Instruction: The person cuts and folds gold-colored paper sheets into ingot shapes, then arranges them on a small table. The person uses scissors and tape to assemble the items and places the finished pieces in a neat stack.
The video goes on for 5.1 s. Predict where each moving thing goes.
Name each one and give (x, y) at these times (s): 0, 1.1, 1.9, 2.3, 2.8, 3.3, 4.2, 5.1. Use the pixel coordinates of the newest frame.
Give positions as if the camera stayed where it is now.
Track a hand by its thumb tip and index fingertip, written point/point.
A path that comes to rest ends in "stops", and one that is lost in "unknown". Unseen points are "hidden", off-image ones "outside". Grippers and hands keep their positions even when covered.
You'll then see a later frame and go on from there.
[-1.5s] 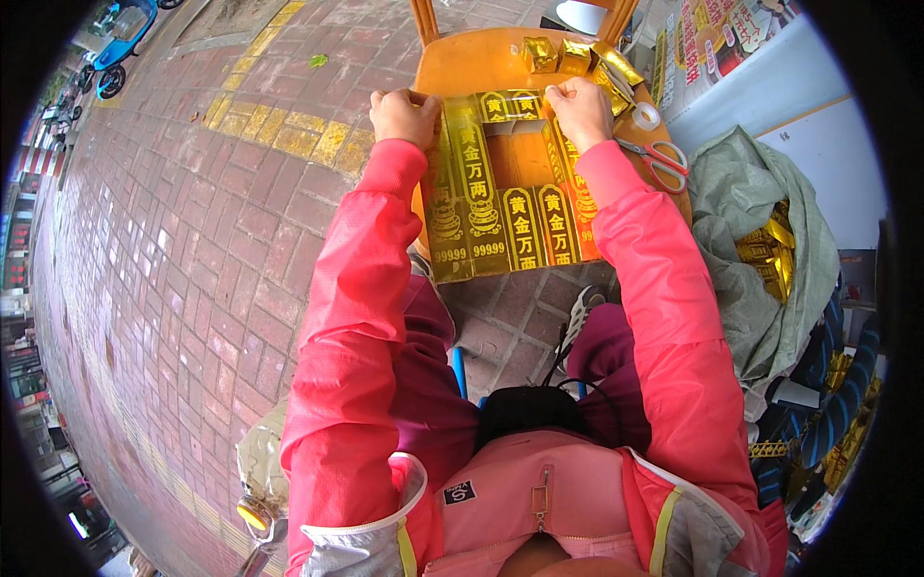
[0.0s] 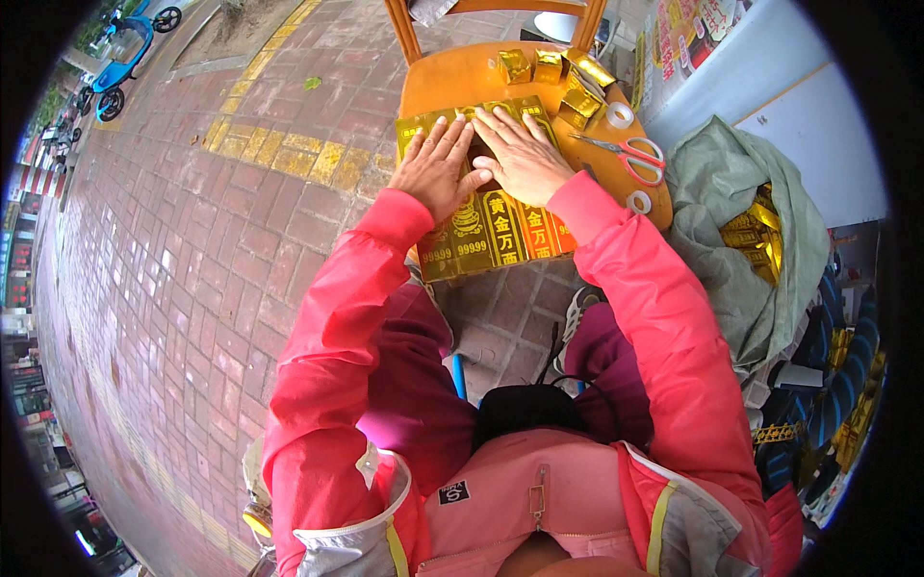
left hand: (488, 176)/(468, 124) (469, 116)/(450, 87) (463, 117)/(438, 92) (465, 118)/(438, 93) (477, 117)/(466, 113) (474, 96)/(452, 107) (414, 103)/(374, 93) (398, 105)/(401, 119)
right hand: (479, 161)/(480, 122) (495, 113)/(492, 82) (503, 115)/(509, 89) (508, 118)/(509, 89) (492, 106)/(496, 110) (480, 91)/(497, 106) (532, 80)/(536, 74) (517, 91)/(528, 107)

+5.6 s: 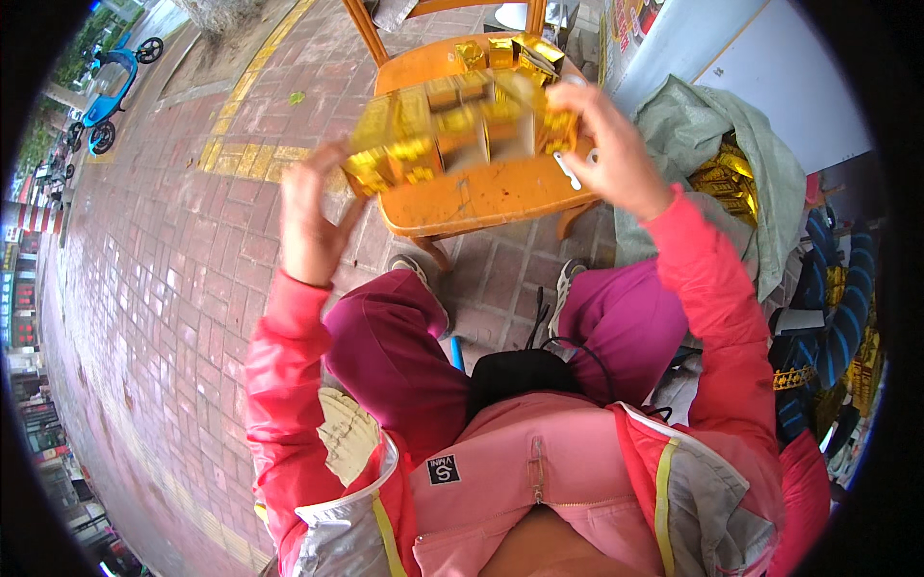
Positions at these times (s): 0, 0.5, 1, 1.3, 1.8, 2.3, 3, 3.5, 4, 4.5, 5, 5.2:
square frame of gold paper bars: (459, 130) (464, 158) (463, 145) stops
small roll of clear tape: (598, 159) (598, 159) (598, 159) (598, 159) (597, 157) (595, 154) (592, 151) (594, 175) (582, 186) (560, 232) (559, 173) (572, 168)
left hand: (363, 190)/(347, 152) (423, 244)/(420, 202) (431, 219)/(433, 187) (432, 216)/(435, 187) (414, 217)/(391, 181) (534, 183)/(501, 141) (536, 193)/(504, 146) (475, 206)/(465, 157) (482, 203)/(466, 150) (538, 224)/(547, 212) (436, 212)/(425, 214) (428, 211)/(418, 216)
right hand: (565, 145)/(558, 99) (555, 209)/(541, 173) (538, 190)/(523, 167) (538, 191)/(523, 165) (614, 169)/(601, 144) (606, 164)/(595, 139) (601, 162)/(599, 128) (603, 187)/(602, 148) (592, 197)/(587, 152) (576, 236)/(558, 178) (556, 178)/(560, 156) (559, 170)/(573, 163)

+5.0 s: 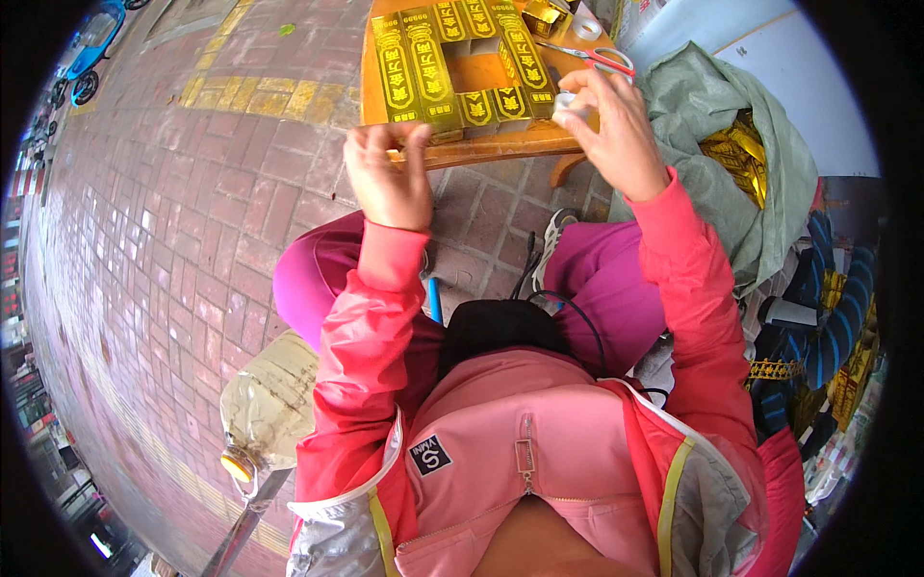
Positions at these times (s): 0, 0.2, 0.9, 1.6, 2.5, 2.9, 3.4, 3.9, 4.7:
small roll of clear tape: (569, 105) (581, 105) (753, 413) (613, 104) (601, 102) stops
left hand: (425, 134)/(413, 135) (417, 134)/(405, 139) (226, 438)/(207, 415) (238, 465)/(217, 453) (343, 216)/(343, 218) (412, 131)/(396, 131) (414, 130)/(397, 129) (414, 132)/(400, 130) (411, 133)/(380, 125)
right hand: (564, 111)/(572, 88) (566, 106)/(582, 101) (718, 448)/(724, 439) (600, 106)/(608, 90) (591, 151)/(592, 160) (542, 113)/(554, 116) (538, 113)/(550, 116) (539, 113)/(551, 116) (542, 114)/(558, 106)

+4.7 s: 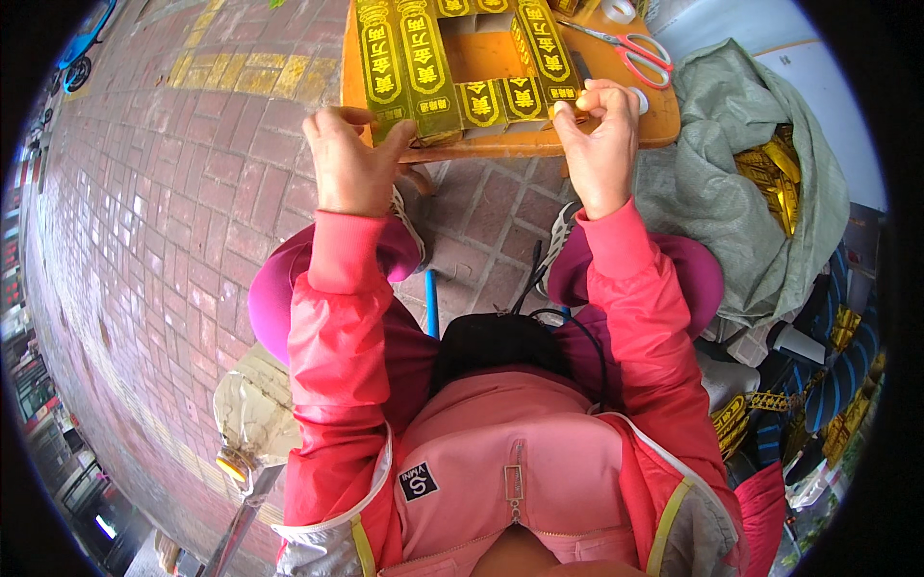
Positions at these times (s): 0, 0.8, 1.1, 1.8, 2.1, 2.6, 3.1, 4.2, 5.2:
square frame of gold paper bars: (468, 58) (466, 54) (459, 52) stops
small roll of clear tape: (637, 101) (637, 101) (637, 101) (637, 101) (637, 101) (637, 101) (637, 101) (627, 104) (762, 381)
left hand: (401, 127)/(365, 118) (423, 170)/(368, 112) (484, 168)/(486, 141) (428, 139)/(480, 102) (421, 142)/(461, 109) (417, 144)/(453, 111) (425, 137)/(460, 116) (419, 162)/(369, 114) (534, 155)/(599, 98)
right hand: (562, 109)/(582, 102) (578, 162)/(577, 97) (540, 135)/(506, 78) (498, 152)/(463, 105) (525, 154)/(496, 100) (541, 157)/(511, 98) (555, 163)/(528, 104) (628, 118)/(626, 87) (808, 293)/(737, 46)

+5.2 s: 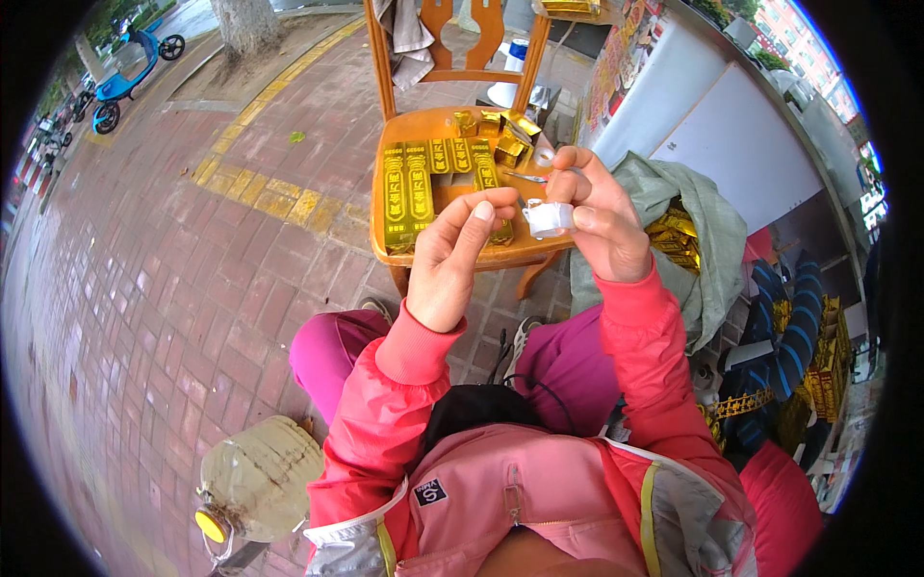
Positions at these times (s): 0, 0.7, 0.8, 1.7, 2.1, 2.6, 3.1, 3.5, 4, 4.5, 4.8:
small roll of clear tape: (550, 218) (517, 216) (516, 218) (606, 297) (701, 441) (561, 203) (555, 219) stops
left hand: (488, 208)/(509, 194) (413, 228)/(405, 232) (414, 226)/(407, 230) (316, 331)/(312, 325) (274, 495)/(268, 487) (280, 487)/(268, 473) (309, 468)/(292, 442) (373, 283)/(371, 283) (401, 226)/(390, 228) stops
right hand: (582, 212)/(551, 160) (501, 216)/(515, 204) (500, 215)/(517, 209) (590, 292)/(602, 291) (688, 468)/(668, 493) (558, 205)/(563, 195) (649, 392)/(635, 395) (535, 259)/(542, 265) (494, 225)/(505, 227) (493, 225)/(502, 225) unknown

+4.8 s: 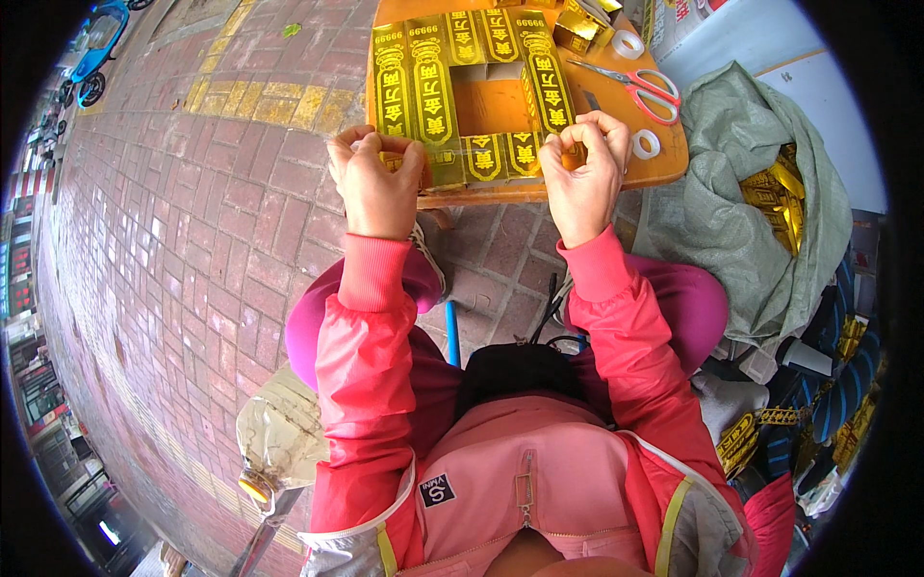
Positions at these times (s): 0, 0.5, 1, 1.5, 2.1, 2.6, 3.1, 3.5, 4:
square frame of gold paper bars: (475, 98) (474, 99) (474, 99) (465, 102) (467, 85) (473, 79) stops
left hand: (413, 147)/(397, 149) (415, 148)/(398, 149) (398, 148)/(363, 126) (434, 181)/(359, 152) (423, 175)/(492, 130) (425, 169)/(470, 119) (432, 164)/(476, 132) (484, 156)/(445, 104) (405, 188)/(342, 144)

